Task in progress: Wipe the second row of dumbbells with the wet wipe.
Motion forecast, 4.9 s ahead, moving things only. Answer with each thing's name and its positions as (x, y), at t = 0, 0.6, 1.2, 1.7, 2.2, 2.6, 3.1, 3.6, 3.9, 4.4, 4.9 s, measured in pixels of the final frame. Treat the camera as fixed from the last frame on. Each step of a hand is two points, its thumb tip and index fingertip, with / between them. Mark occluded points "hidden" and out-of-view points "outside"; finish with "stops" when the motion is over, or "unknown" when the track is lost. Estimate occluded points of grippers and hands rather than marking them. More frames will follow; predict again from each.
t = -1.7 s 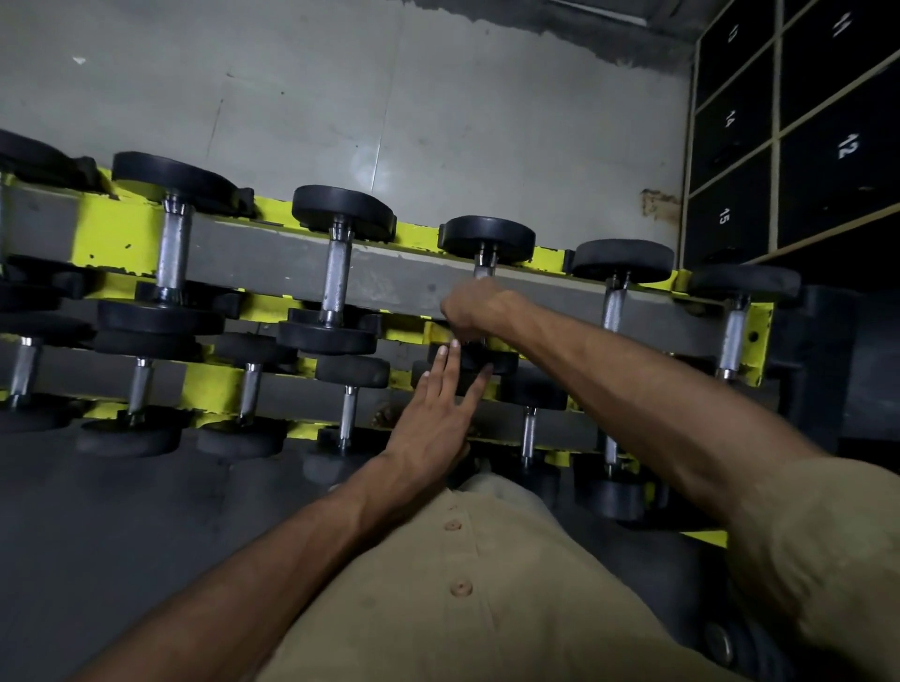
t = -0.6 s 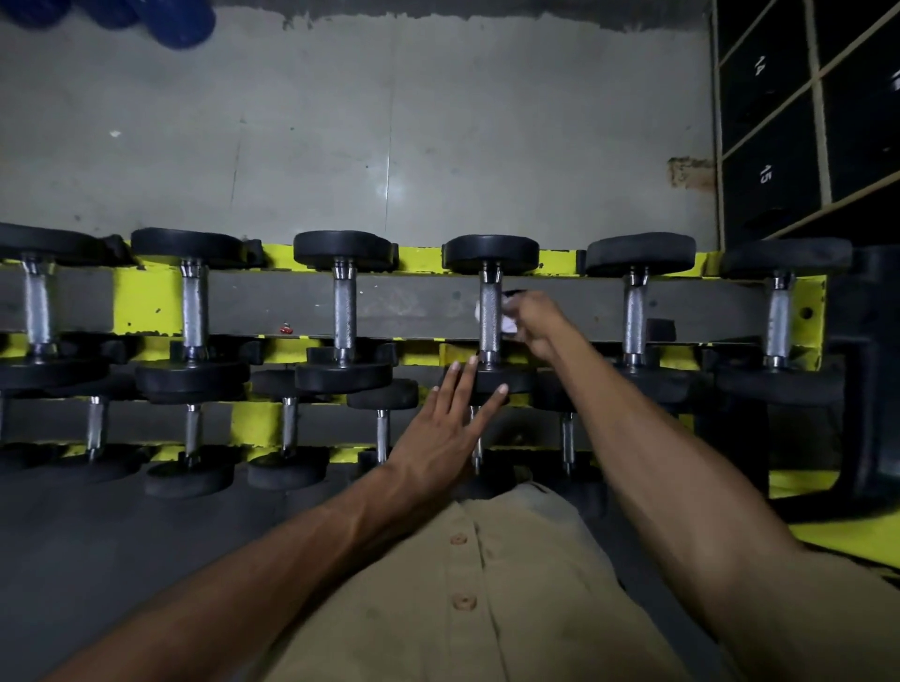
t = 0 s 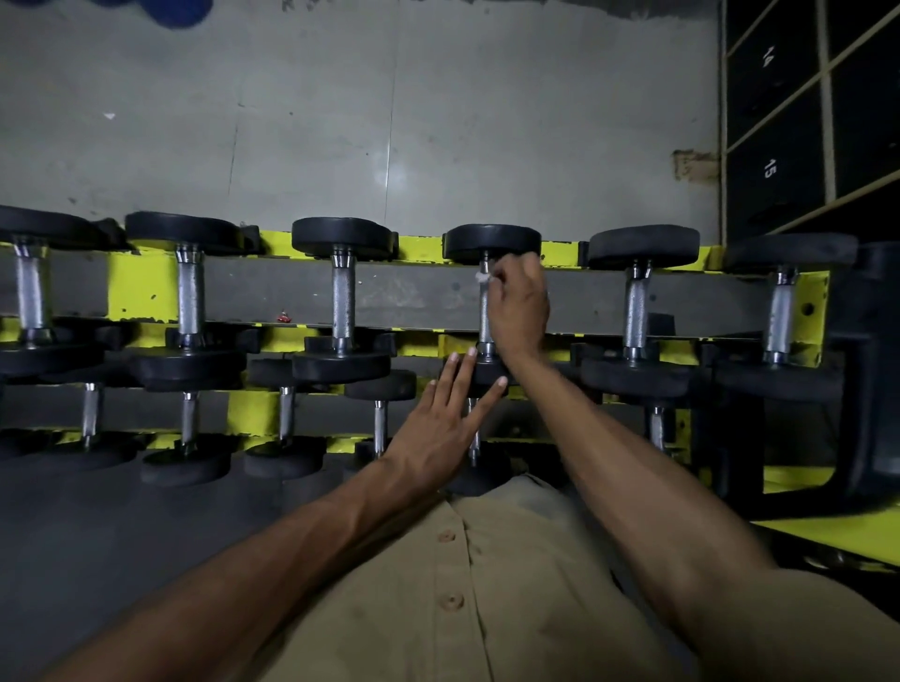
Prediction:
white wet wipe: (485, 278) (513, 341) (633, 335) (629, 351) (637, 349) (646, 318) (651, 277) (632, 322) (620, 349) (624, 347) (627, 329)
left hand: (446, 428)/(497, 371) (483, 436)/(519, 376) (620, 453)/(657, 389) (636, 451)/(663, 380) (623, 456)/(664, 383) (632, 443)/(679, 371) (617, 434)/(680, 375) (620, 459)/(668, 383) (629, 452)/(664, 383) stops
right hand: (499, 279)/(495, 278) (535, 335)/(509, 339) (645, 346)/(634, 335) (651, 338)/(635, 337) (646, 353)/(653, 350) (643, 330)/(638, 328) (652, 275)/(653, 290) (620, 336)/(613, 326) (628, 330)/(627, 322) (647, 357)/(643, 362) (639, 343)/(632, 342)

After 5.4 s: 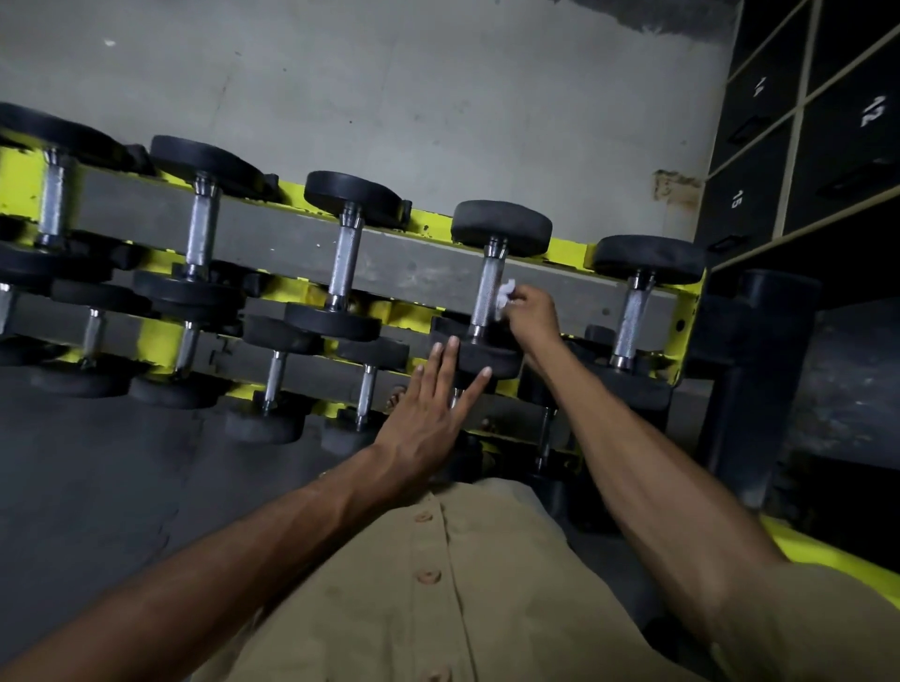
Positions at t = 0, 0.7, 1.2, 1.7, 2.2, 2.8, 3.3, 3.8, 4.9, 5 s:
white wet wipe: (503, 295) (495, 259) (464, 325) (470, 317) (496, 319) (506, 276) (490, 272) (466, 330) (465, 328) (476, 321)
left hand: (434, 414)/(479, 359) (433, 416)/(480, 360) (428, 418)/(482, 362) (435, 432)/(480, 361) (453, 445)/(480, 362) (441, 436)/(479, 361) (446, 413)/(486, 357) (440, 408)/(484, 359) (449, 422)/(482, 360) (450, 420)/(483, 359)
right hand: (498, 310)/(491, 304) (504, 266)/(505, 262) (471, 314)/(476, 312) (478, 328)/(473, 330) (490, 332)/(474, 326) (506, 279)/(502, 276) (502, 284)/(500, 279) (476, 321)/(477, 323) (477, 328)/(478, 324) (482, 336)/(490, 330)

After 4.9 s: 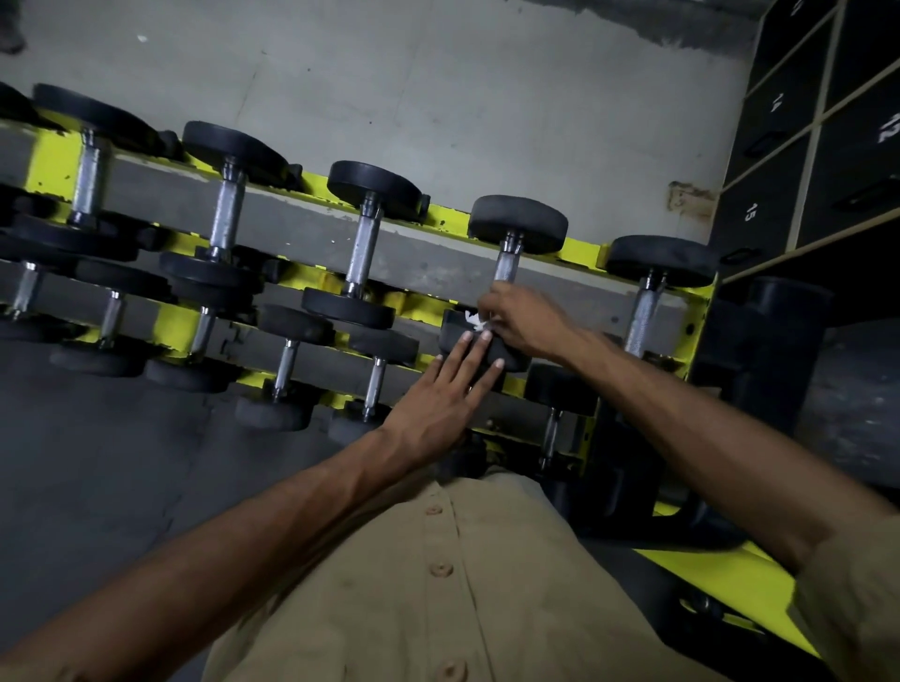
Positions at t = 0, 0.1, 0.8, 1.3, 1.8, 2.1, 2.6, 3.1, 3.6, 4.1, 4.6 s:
white wet wipe: (477, 321) (488, 315) (492, 264) (502, 255) (485, 273) (486, 278) (477, 309) (503, 315) (492, 253) (492, 266) (480, 316)
right hand: (488, 321)/(490, 318) (493, 329)/(501, 324) (516, 270)/(499, 257) (514, 264)/(514, 262) (495, 284)/(493, 279) (489, 296)/(500, 295) (494, 305)/(492, 305) (510, 330)/(504, 329) (519, 255)/(501, 242) (511, 284)/(499, 251) (486, 307)/(486, 307)

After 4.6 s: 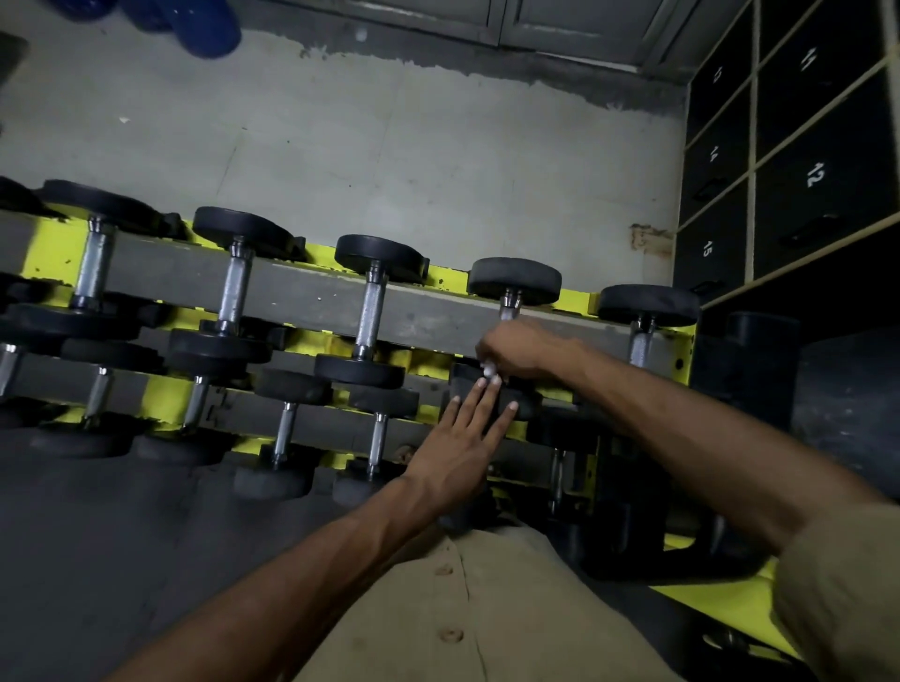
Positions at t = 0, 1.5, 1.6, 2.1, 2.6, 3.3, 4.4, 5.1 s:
white wet wipe: (488, 368) (512, 378) (508, 373) (503, 331) (512, 344) (479, 325) (487, 356) (481, 338)
right hand: (494, 359)/(493, 359) (512, 383)/(511, 381) (503, 378)/(500, 373) (511, 345)/(507, 336) (525, 343)/(517, 337) (508, 327)/(485, 318) (500, 352)/(479, 345) (499, 342)/(495, 340)

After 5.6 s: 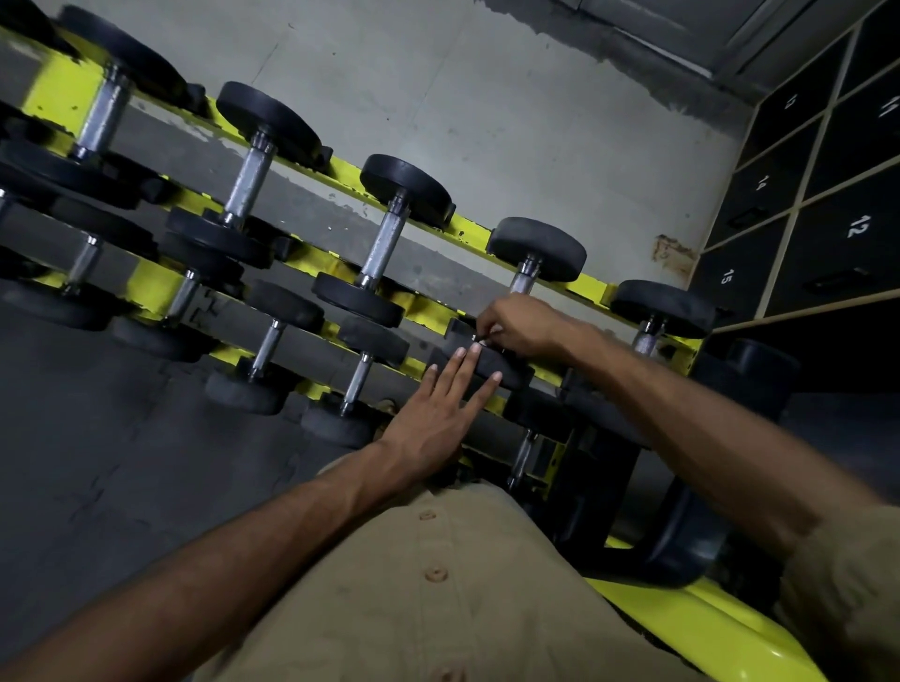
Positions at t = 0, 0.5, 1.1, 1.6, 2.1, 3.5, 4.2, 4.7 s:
white wet wipe: (477, 339) (511, 346) (510, 277) (513, 269) hidden (616, 392) (636, 397) (630, 323)
left hand: (446, 413)/(490, 363) (448, 423)/(490, 364) (445, 419)/(490, 363) (446, 423)/(490, 364) (450, 425)/(491, 367) (617, 494)/(647, 427) (618, 493)/(648, 429) (601, 482)/(644, 429)
right hand: (492, 335)/(486, 338) (512, 350)/(512, 349) (529, 283)/(520, 270) (519, 283)/(517, 276) (490, 335)/(484, 337) (645, 398)/(625, 396) (627, 402)/(638, 403) (650, 339)/(649, 331)

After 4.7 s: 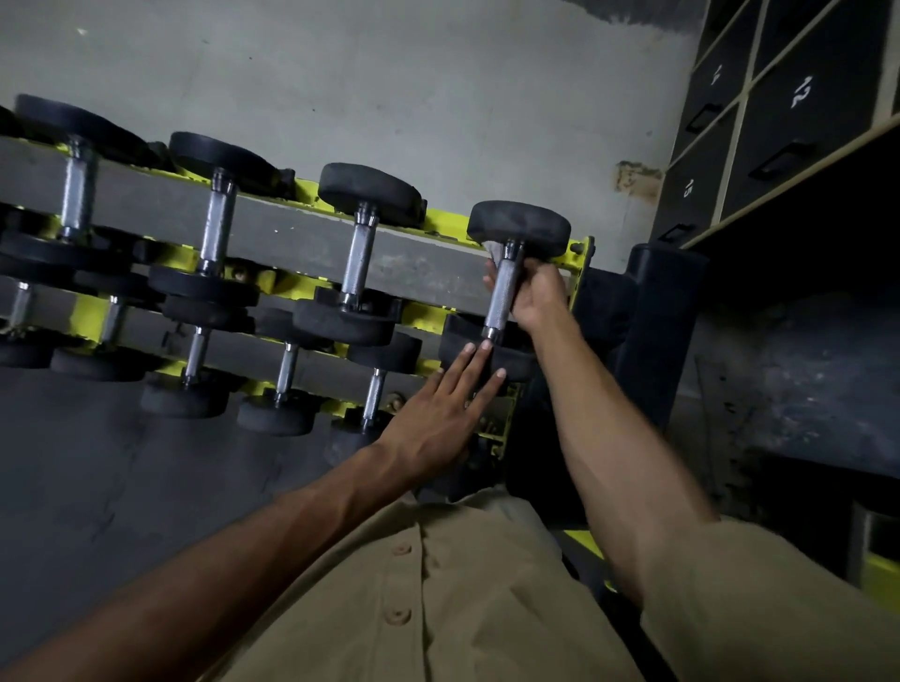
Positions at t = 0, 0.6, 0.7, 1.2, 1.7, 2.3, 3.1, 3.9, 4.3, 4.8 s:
white wet wipe: (494, 253) (516, 258) (505, 250) (498, 286) (490, 322) (500, 317) (523, 275) (501, 270) (491, 276) (495, 299)
right hand: (521, 266)/(513, 257) (526, 279)/(516, 265) (518, 279)/(507, 263) (490, 324)/(495, 333) (500, 312)/(499, 317) (501, 327)/(499, 322) (523, 264)/(521, 262) (524, 291)/(502, 273) (548, 287)/(493, 282) (489, 326)/(499, 332)

